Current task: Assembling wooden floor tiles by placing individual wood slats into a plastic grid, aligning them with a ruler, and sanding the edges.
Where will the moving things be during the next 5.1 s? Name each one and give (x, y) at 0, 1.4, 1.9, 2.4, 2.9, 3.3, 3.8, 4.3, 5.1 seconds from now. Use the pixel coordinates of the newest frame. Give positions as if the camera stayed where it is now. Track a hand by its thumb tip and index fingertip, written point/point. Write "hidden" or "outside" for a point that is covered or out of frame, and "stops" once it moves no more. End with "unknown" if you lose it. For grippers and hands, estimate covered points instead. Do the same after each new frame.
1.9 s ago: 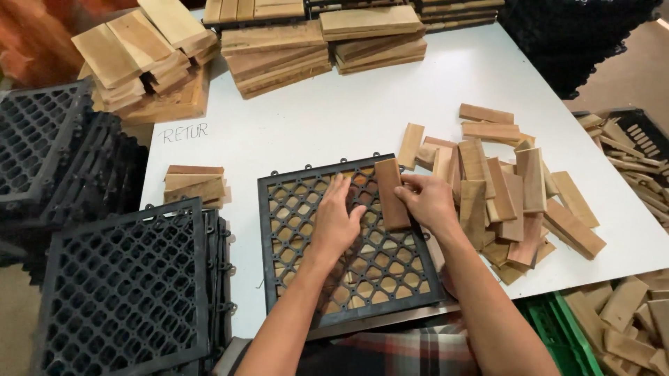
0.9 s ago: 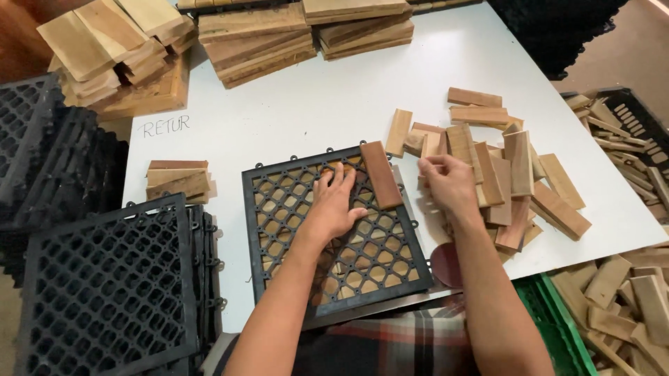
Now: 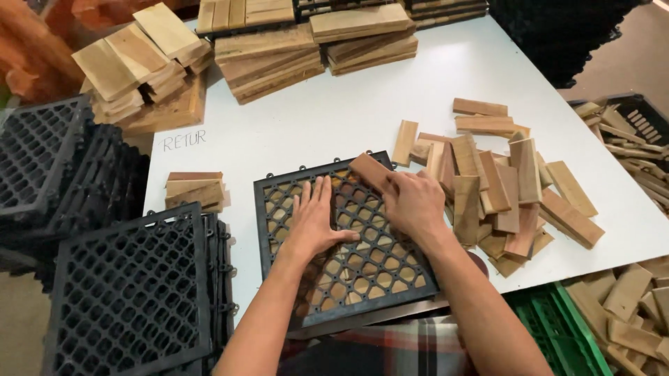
dark reddish-brown wood slat: (374, 173) (353, 167) stops
streaked tan wood slat: (469, 160) (469, 160) (470, 167) (465, 168) (368, 197) (368, 196) (360, 198) (365, 191) (356, 193)
left hand: (362, 237)/(328, 178) (358, 211)/(339, 185) (367, 224)/(351, 203) (361, 221)/(346, 200) (344, 210)/(328, 175) (346, 208)/(328, 174) (333, 202)/(316, 174) (363, 209)/(361, 176) (363, 217)/(355, 200)
right hand: (385, 194)/(387, 187) (480, 182)/(499, 174) (475, 185)/(492, 177) (476, 193)/(483, 183) (392, 194)/(400, 190) (390, 203)/(400, 181) (395, 208)/(390, 174) (377, 210)/(376, 207) (364, 216)/(366, 203)

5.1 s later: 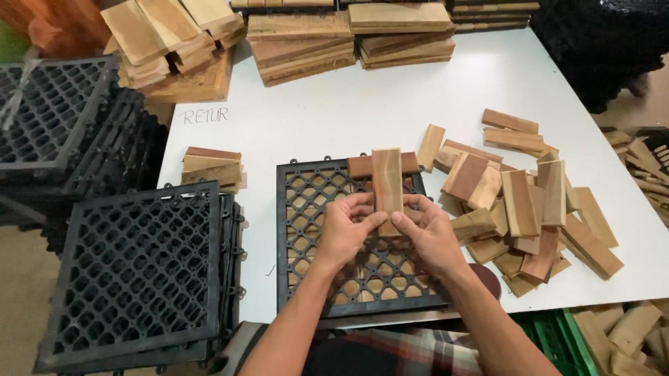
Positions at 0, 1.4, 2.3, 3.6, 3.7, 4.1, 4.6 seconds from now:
streaked tan wood slat: (388, 190) (209, 167) stops
brown wood slat with pale edge: (520, 203) (521, 193) (499, 178) (394, 183) (393, 182) stops
pale wood slat: (473, 225) (473, 225) (437, 196) (351, 205) stops
left hand: (392, 215)/(384, 197) (376, 188)/(372, 178) (438, 178)/(442, 171) (366, 200)/(355, 200) (367, 201)/(358, 200) (367, 201)/(356, 198) (365, 199)/(355, 195)
right hand: (393, 215)/(394, 201) (470, 180)/(478, 174) (500, 205)/(505, 179) (410, 194)/(426, 176) (408, 194)/(425, 174) (375, 200)/(394, 167) (399, 193)/(418, 151)

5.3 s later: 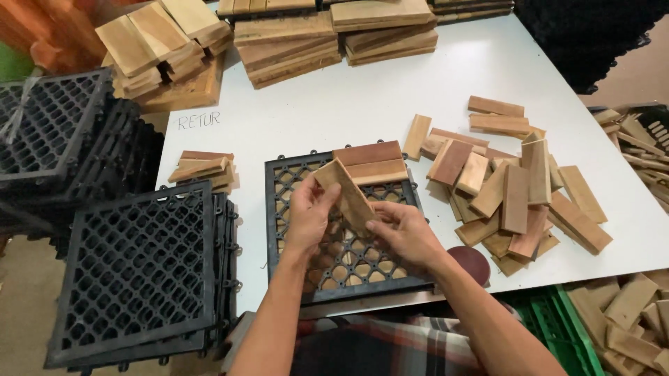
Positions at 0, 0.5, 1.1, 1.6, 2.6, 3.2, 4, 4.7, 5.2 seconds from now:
pale wood slat: (346, 196) (366, 191) (378, 193) (376, 199) (378, 188) (384, 197) (375, 193) stops
brown wood slat: (514, 198) (514, 198) (514, 198) (514, 198) (514, 198) (514, 198) (519, 185) (400, 206) (400, 208)
left hand: (336, 184)/(335, 176) (328, 191)/(332, 179) (350, 201)/(349, 185) (360, 218)/(337, 189) (381, 206)/(372, 176) (379, 208)/(364, 178) (498, 191)/(495, 171) (368, 208)/(355, 176) (369, 223)/(340, 173)
right hand: (369, 227)/(361, 205) (398, 208)/(409, 178) (411, 195)/(421, 183) (399, 213)/(413, 186) (389, 207)/(391, 179) (420, 202)/(428, 184) (508, 212)/(523, 195) (431, 236)/(433, 191) (429, 232)/(437, 182)

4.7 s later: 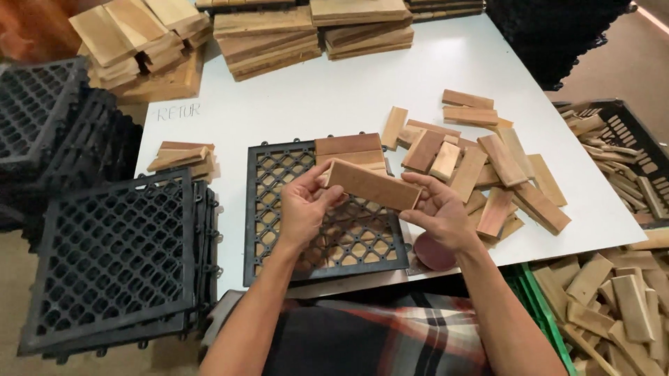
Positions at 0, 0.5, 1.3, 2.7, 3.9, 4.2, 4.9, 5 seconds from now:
brown wood slat with pale edge: (353, 160) (353, 160) (353, 160) (353, 160) (352, 159) (354, 149) (401, 199) (428, 198)
brown wood slat: (373, 186) (372, 188) (356, 202) (339, 194) (355, 199) stops
left hand: (342, 187)/(330, 157) (344, 202)/(316, 155) (336, 219)/(323, 200) (342, 177)/(325, 150) (336, 175)/(321, 165) (329, 149)/(316, 146) (377, 189)/(369, 187) (408, 183)/(401, 178)
right hand: (403, 216)/(406, 173) (402, 212)/(409, 164) (387, 214)/(394, 190) (341, 182)/(355, 154) (377, 174)/(385, 155) (376, 163)/(394, 143) (424, 205)/(426, 195) (452, 214)/(455, 206)

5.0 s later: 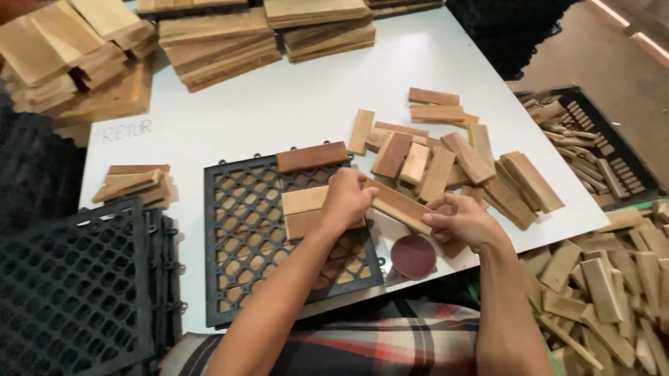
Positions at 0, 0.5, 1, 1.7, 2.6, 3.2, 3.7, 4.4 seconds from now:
brown wood slat with pale edge: (398, 206) (409, 216) stops
yellowish wood slat: hidden hidden hidden (420, 157) (316, 180) (317, 174) stops
reddish wood slat with pale side: (392, 155) (397, 142) (391, 157) hidden (380, 158) stops
left hand: (377, 191)/(370, 186) (400, 180)/(389, 154) (393, 161)/(392, 159) (403, 167)/(398, 168) (290, 182)/(274, 177) (315, 199)/(292, 168) (313, 198)/(293, 167) (302, 198)/(278, 168)
right hand: (423, 220)/(426, 211) (430, 198)/(441, 200) (404, 174)/(409, 172) (410, 172)/(413, 173) (346, 173)/(350, 174) (328, 181)/(336, 147) (316, 197)/(328, 161) (324, 209)/(350, 165)

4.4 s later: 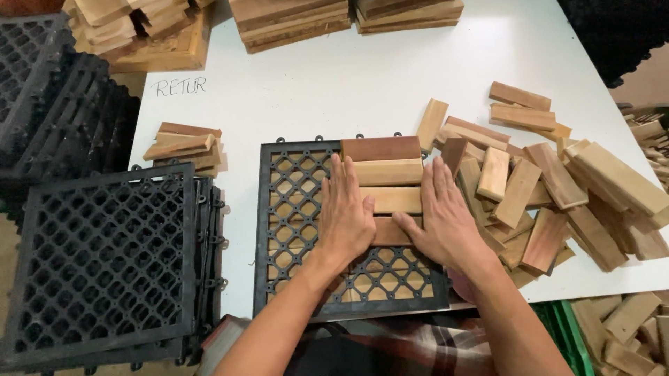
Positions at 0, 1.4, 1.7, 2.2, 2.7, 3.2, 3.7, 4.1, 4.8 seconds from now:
light tan wood slat: (516, 192) (516, 192) (516, 192) (517, 172) (432, 229) (394, 257) (397, 248) (397, 240) (389, 248)
left hand: (371, 199)/(347, 159) (403, 210)/(372, 159) (490, 216)/(479, 184) (503, 186)/(488, 176) (404, 239)/(393, 216) (376, 265)/(355, 242) (388, 275)/(356, 220) (378, 228)/(339, 186) (393, 223)/(376, 182)
right hand: (389, 214)/(425, 168) (460, 189)/(474, 165) (525, 213)/(539, 203) (555, 177)/(585, 163) (469, 236)/(480, 215) (417, 267)/(442, 241) (415, 264)/(443, 219) (421, 227)/(440, 187) (387, 237)/(404, 200)

